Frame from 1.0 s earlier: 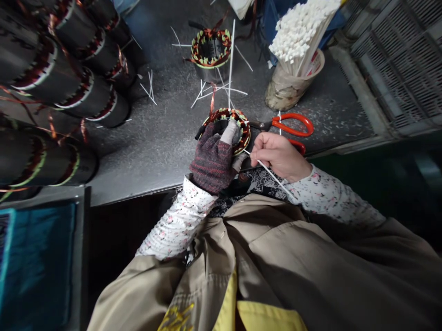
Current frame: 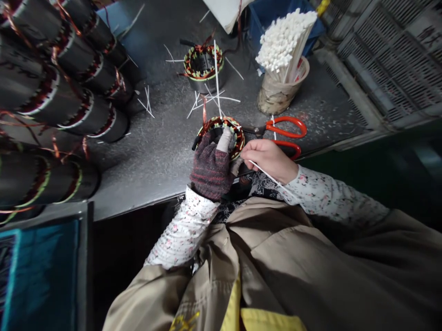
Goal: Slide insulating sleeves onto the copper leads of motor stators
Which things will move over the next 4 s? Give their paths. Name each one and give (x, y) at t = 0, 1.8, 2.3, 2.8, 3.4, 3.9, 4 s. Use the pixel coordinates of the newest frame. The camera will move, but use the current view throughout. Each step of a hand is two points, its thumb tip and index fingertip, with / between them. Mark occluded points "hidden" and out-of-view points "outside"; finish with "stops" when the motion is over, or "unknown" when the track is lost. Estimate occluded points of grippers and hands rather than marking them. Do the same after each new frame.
motor stator with copper windings and green rim: (222, 138) (224, 136) (220, 135) (221, 135) (220, 138) (212, 135) (209, 136)
yellow-handled awl: (323, 7) (323, 7) (321, 15) (300, 75) (271, 159) (259, 155) (257, 152)
white cable tie: (217, 81) (209, 81) (204, 87) (205, 80) (204, 80) (188, 78) (186, 78)
white cable tie: (266, 173) hidden hidden hidden (335, 243) stops
left hand: (241, 160)/(231, 131) (241, 156)/(234, 128) (239, 151)/(236, 126) (241, 153)/(231, 123) (243, 153)/(226, 125) (234, 151)/(217, 124) (232, 151)/(215, 122)

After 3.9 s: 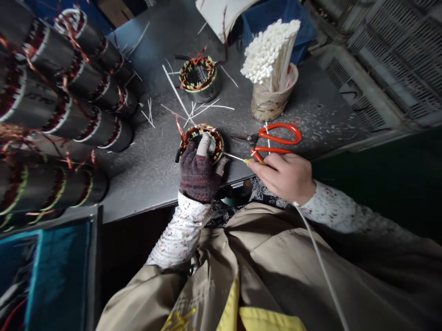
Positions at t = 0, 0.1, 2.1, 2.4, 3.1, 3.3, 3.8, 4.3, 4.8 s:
motor stator with copper windings and green rim: (203, 145) (201, 147) (210, 147) (212, 143) (196, 156) (195, 158) (197, 159) (193, 160) (192, 160)
yellow-handled awl: (251, 163) (249, 160) (320, 20) (320, 5) (314, 12) stops
white cable tie: (177, 95) (174, 95) (178, 105) (181, 99) (190, 103) stops
white cable tie: (319, 262) (319, 262) hidden hidden (262, 168) (251, 169) (256, 182) (237, 175) (231, 164)
left hand: (226, 160)/(207, 135) (224, 160)/(205, 133) (218, 165)/(206, 142) (222, 163)/(210, 141) (227, 168)/(212, 143) (227, 171)/(214, 145) (228, 171)/(213, 145) (217, 168)/(217, 151) (220, 167)/(223, 160)
right hand: (253, 165)/(247, 165) (250, 163)/(245, 165) (308, 15)/(325, 6) outside/(311, 17) (243, 187)/(244, 193) (235, 172)/(246, 184) (233, 182)/(252, 191) (217, 161)/(227, 165) (226, 165)/(238, 174)

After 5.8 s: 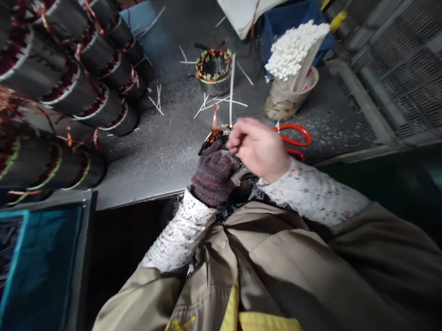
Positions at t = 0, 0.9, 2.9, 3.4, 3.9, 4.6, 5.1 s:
motor stator with copper windings and green rim: (221, 141) (218, 153) (163, 74) stops
motor stator with copper windings and green rim: (215, 71) (215, 71) (208, 111) (212, 151) (215, 148) (220, 149) (220, 149)
red-handled scissors: (287, 138) (260, 148) (288, 136) stops
white cable tie: (232, 89) (217, 97) hidden hidden hidden hidden hidden
white cable tie: (239, 152) (225, 151) hidden hidden hidden hidden hidden
white cable tie: hidden hidden hidden (306, 72) (285, 113) (254, 174) (242, 163)
left hand: (244, 167)/(234, 167) (233, 174)/(224, 165) (217, 125)/(212, 122) (221, 184)/(221, 176) (232, 154)/(223, 161) (241, 169)/(225, 137) (234, 164)/(233, 146)
right hand: (240, 117)/(247, 142) (252, 144)/(249, 131) (282, 135)/(275, 139) (299, 71)/(295, 75) unknown

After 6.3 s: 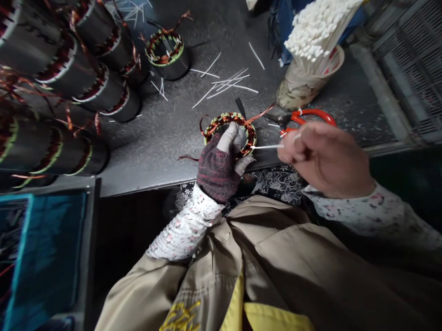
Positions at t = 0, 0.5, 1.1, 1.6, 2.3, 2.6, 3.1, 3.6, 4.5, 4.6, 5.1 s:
motor stator with copper windings and green rim: (230, 135) (235, 131) (242, 134) (233, 134) (234, 133) (233, 134) (233, 134) (233, 133) (246, 133) (246, 132) (241, 136)
white cable tie: (267, 147) (285, 115) (280, 123) (271, 87) (273, 86) (274, 86) (273, 87) (273, 86) (278, 83) (279, 80) (262, 73)
white cable tie: hidden hidden (316, 64) (272, 143) (253, 152) (250, 150) (252, 154) (260, 155) (248, 109) (250, 106) hidden
left hand: (250, 154)/(239, 122) (233, 157)/(244, 143) (234, 166)/(239, 158) (251, 157)/(243, 152) (245, 148)/(253, 141) (248, 149)/(254, 142) (248, 152)/(255, 147) (249, 156)/(244, 154) (229, 154)/(235, 148) (234, 154)/(239, 149) (251, 158)/(245, 156)
right hand: (291, 126)/(298, 152) (241, 161)/(247, 156) (312, 62)/(317, 65) (285, 179)/(283, 184) (258, 151)/(254, 160) (256, 147)/(257, 156) (247, 152)/(255, 158) (284, 156)/(284, 174) (258, 158)/(245, 155) (262, 152)/(253, 150) (310, 58)/(313, 63)

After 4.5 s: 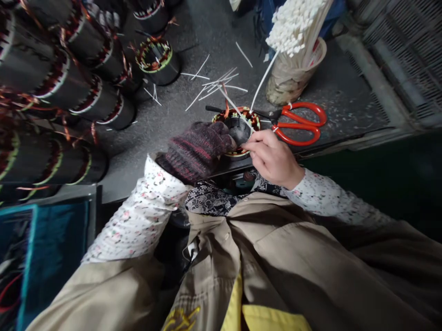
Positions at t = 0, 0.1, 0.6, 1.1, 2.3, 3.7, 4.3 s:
motor stator with copper windings and green rim: (236, 131) (237, 130) (232, 135) (229, 132) (227, 131) (231, 135) (227, 139)
red-handled scissors: (293, 120) (293, 120) (293, 120) (293, 120) (293, 120) (287, 123) (270, 139)
white cable tie: (263, 81) (263, 78) (245, 73) (230, 68) (230, 66) (239, 72) (231, 71)
white cable tie: hidden hidden (300, 54) (281, 126) (247, 152) (243, 128) (229, 142)
left hand: (222, 154)/(228, 147) (227, 154)/(231, 148) (243, 156)/(237, 154) (247, 154)/(241, 145) (240, 149)/(247, 143) (248, 159)/(240, 142) (240, 164)/(230, 153)
right hand: (250, 155)/(237, 153) (254, 149)/(244, 148) (292, 55)/(295, 59) (293, 164)/(282, 167) (250, 151)/(250, 162) (290, 129)/(282, 119) (260, 132)/(260, 119)

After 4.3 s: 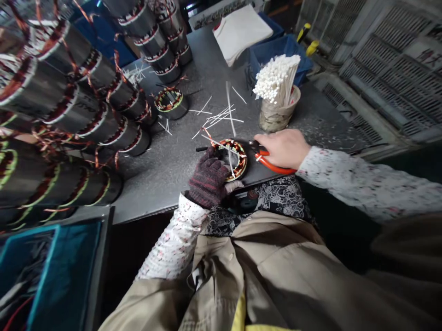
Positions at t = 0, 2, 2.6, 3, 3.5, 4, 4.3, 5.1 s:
motor stator with copper windings and green rim: (229, 160) hidden (163, 61) stops
red-handled scissors: (268, 159) (272, 147) (271, 146) (272, 146) (271, 146) (270, 148) (280, 154) (314, 143)
bunch of white cable tie offcuts: (220, 117) (220, 117) (220, 117) (230, 132) (217, 144) (211, 140) (206, 135) (217, 137)
right hand: (257, 153)/(257, 142) (269, 151)/(267, 152) (271, 151)/(267, 150) (270, 154)/(269, 151) (269, 153)/(269, 151) (270, 157)/(264, 153) (283, 160)/(276, 163) (257, 161)/(259, 146)

